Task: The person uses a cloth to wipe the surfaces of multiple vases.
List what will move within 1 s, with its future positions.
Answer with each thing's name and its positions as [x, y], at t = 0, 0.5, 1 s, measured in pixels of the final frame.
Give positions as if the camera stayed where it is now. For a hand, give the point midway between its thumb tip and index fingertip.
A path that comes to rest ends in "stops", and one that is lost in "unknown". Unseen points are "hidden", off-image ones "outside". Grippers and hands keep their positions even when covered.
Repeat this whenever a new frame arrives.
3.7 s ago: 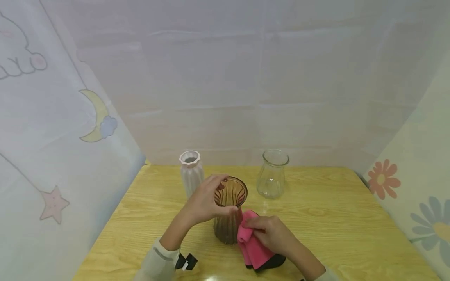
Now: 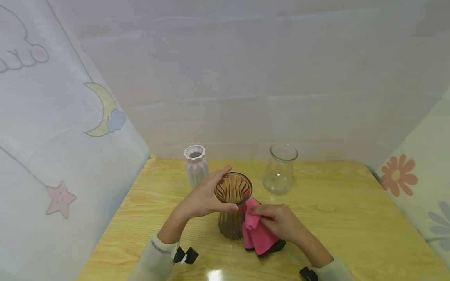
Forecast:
pink cleaning cloth: [260, 230] [258, 214] [252, 221]
right hand: [258, 217] [263, 200] [256, 204]

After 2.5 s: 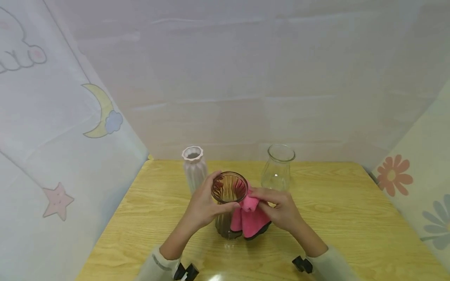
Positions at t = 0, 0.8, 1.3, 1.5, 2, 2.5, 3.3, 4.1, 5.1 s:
pink cleaning cloth: hidden [256, 228] [258, 221] [256, 213] [249, 219] [254, 226] [255, 213] [251, 223] [257, 213]

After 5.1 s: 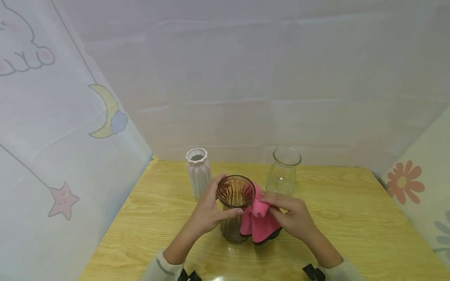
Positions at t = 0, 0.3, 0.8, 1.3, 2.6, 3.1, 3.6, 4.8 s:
pink cleaning cloth: [261, 219] [256, 219] [253, 225] [259, 233] [255, 220] [251, 227] [256, 233] [252, 225]
right hand: [267, 206] [264, 204] [260, 209] [260, 220] [268, 202] [261, 209] [260, 219] [263, 208]

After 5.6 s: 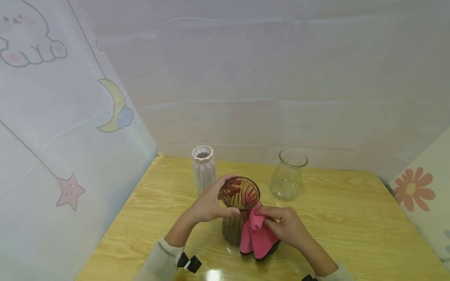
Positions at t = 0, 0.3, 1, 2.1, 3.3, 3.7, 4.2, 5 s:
pink cleaning cloth: [258, 234] [264, 236] [260, 221] [266, 235] [257, 232] [264, 237] [262, 219] [255, 226]
right hand: [263, 218] [264, 221] [271, 204] [266, 219] [263, 214] [264, 222] [272, 201] [265, 207]

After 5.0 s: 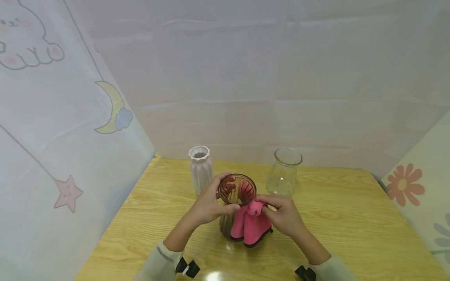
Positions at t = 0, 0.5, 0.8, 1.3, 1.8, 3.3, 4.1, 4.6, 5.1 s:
pink cleaning cloth: [252, 223] [256, 230] [263, 231] [255, 220] [254, 228] [251, 223] [258, 234] [263, 225] [253, 220]
right hand: [262, 204] [260, 215] [266, 215] [265, 201] [261, 210] [260, 204] [259, 219] [267, 208] [263, 201]

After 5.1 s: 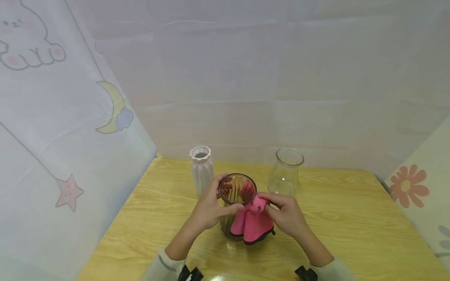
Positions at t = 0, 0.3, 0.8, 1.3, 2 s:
pink cleaning cloth: [254, 221] [252, 224] [258, 230] [263, 236] [252, 216]
right hand: [264, 201] [261, 205] [261, 214] [261, 218] [263, 197]

